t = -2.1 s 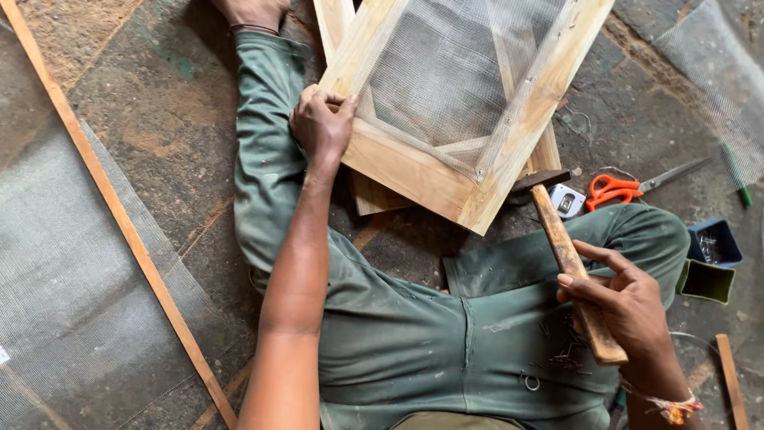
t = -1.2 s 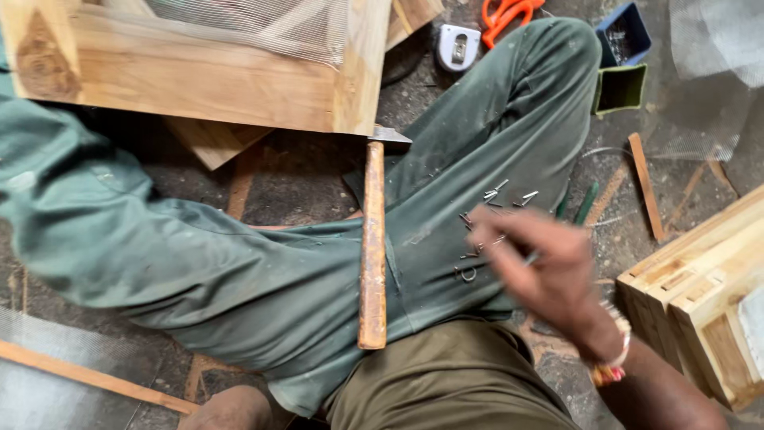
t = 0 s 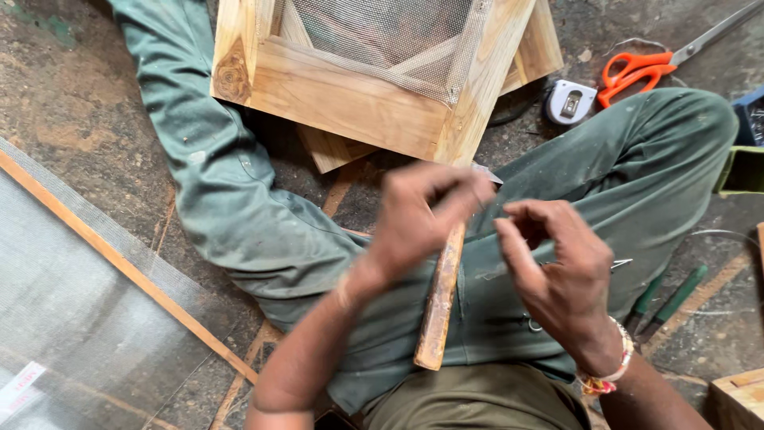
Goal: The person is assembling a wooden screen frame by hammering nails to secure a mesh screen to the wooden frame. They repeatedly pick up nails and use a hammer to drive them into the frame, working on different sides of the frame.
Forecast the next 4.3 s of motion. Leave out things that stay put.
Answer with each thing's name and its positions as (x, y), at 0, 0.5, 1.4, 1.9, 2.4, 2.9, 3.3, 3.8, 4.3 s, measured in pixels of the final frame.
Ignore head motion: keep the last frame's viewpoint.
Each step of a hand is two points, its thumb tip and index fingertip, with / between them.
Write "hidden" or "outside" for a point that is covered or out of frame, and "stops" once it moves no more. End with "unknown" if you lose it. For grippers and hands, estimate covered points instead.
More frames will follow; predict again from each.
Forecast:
wooden-handled hammer: (448, 263) (440, 261) (455, 267) (489, 264) (512, 262) (535, 192) (483, 164) (487, 140) (479, 160)
wooden frame with mesh screen: (380, 31) (373, 40) (366, 44) (377, 35) outside outside outside outside outside
small metal nail: (487, 182) (410, 78) hidden hidden hidden hidden hidden hidden hidden
left hand: (477, 187)/(477, 177) (409, 79)/(403, 79) (406, 82)/(393, 75) (416, 81)/(402, 71) (421, 84)/(407, 77) (420, 84)/(405, 77) (416, 78)/(403, 72) (418, 74)/(402, 72) (421, 162)/(401, 74)
right hand: (496, 228)/(509, 210) (421, 261)/(440, 212) (446, 259)/(459, 222) (480, 256)/(497, 217) (494, 256)/(507, 205) (516, 226)/(554, 153) (474, 182)/(486, 119) (476, 171)/(484, 113) (469, 179)/(483, 122)

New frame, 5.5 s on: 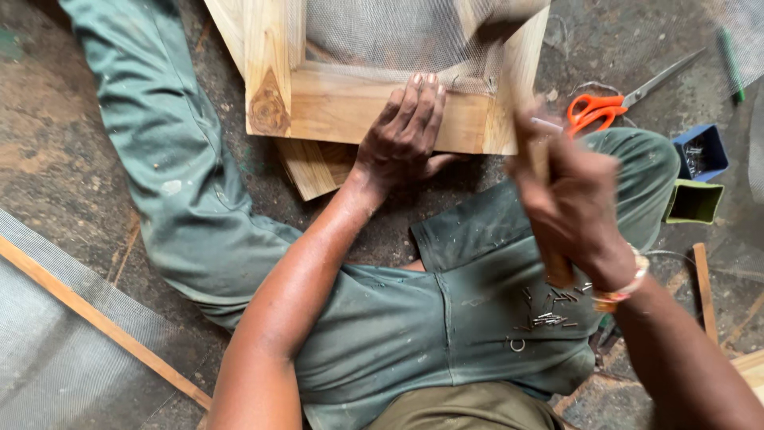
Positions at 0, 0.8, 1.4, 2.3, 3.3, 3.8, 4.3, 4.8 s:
wooden-handled hammer: (532, 143) (548, 126) (544, 146) (505, 178) (436, 285) (424, 296) stops
wooden frame with mesh screen: (392, 18) outside outside outside (384, 19) (389, 53) (386, 65) (383, 55)
left hand: (457, 156)/(437, 86) (457, 151)/(434, 90) (459, 151)/(433, 92) (452, 152)/(426, 97) (305, 132)/(268, 143) (283, 129)/(252, 129) stops
right hand: (512, 157)/(534, 103) (528, 153)/(537, 92) (535, 145)/(535, 96) (492, 186)/(496, 137) (418, 278)/(420, 235) (519, 303)/(523, 287) (539, 301)/(549, 287) (544, 271)/(556, 262)

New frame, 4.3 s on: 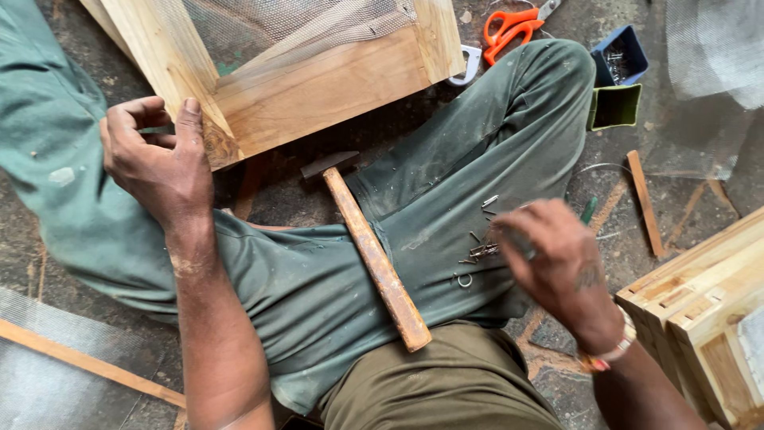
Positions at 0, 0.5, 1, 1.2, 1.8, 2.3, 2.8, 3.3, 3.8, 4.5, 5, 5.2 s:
wooden-handled hammer: (371, 247) (371, 247) (371, 247) (371, 247) (371, 254) (376, 258) (375, 260) (442, 226) (445, 129) (430, 104) (427, 120) (420, 124)
wooden frame with mesh screen: (286, 18) (278, 6) outside outside outside (277, 2) outside outside outside outside outside outside
small metal nail: hidden hidden (442, 188) (412, 186) (319, 40) (323, 52) (328, 55) (328, 49) hidden hidden hidden hidden
left hand: (190, 109)/(162, 116) (194, 110)/(164, 115) (424, 209)/(421, 183) (405, 192)/(405, 173) (315, 36)/(312, 42) (317, 50)/(310, 51) (325, 58)/(310, 65) (326, 53)/(314, 53) (329, 59)/(316, 58) (331, 55)/(321, 54) (330, 62)/(321, 62) (331, 62)/(321, 62)
right hand: (489, 237)/(496, 222) (488, 207)/(497, 196) (446, 190)/(443, 184) (420, 186)/(417, 180) (344, 232)/(347, 197) (340, 254)/(341, 203) (339, 253)/(336, 196) (416, 232)/(409, 171) (423, 154)/(439, 66) (416, 114)/(401, 45) (410, 135)/(409, 61) (406, 139)/(407, 65)

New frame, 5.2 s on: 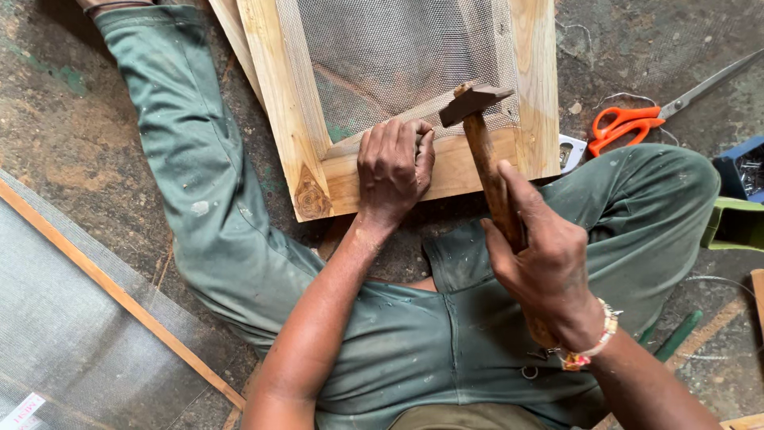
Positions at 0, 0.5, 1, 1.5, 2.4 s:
wooden-handled hammer: (505, 215) (495, 219) (512, 246) (523, 215) (505, 152)
wooden frame with mesh screen: (396, 48) (398, 52) (401, 47) (399, 19) (391, 22)
small metal nail: hidden hidden (433, 125) (448, 84) (446, 79)
left hand: (430, 133)/(421, 131) (428, 132)/(421, 128) (444, 202)/(412, 131) (461, 161)/(432, 92) (470, 149)/(427, 90)
right hand: (487, 222)/(504, 164) (483, 221)/(486, 177) (494, 244)/(517, 190) (512, 242)/(519, 194) (501, 198)/(520, 147)

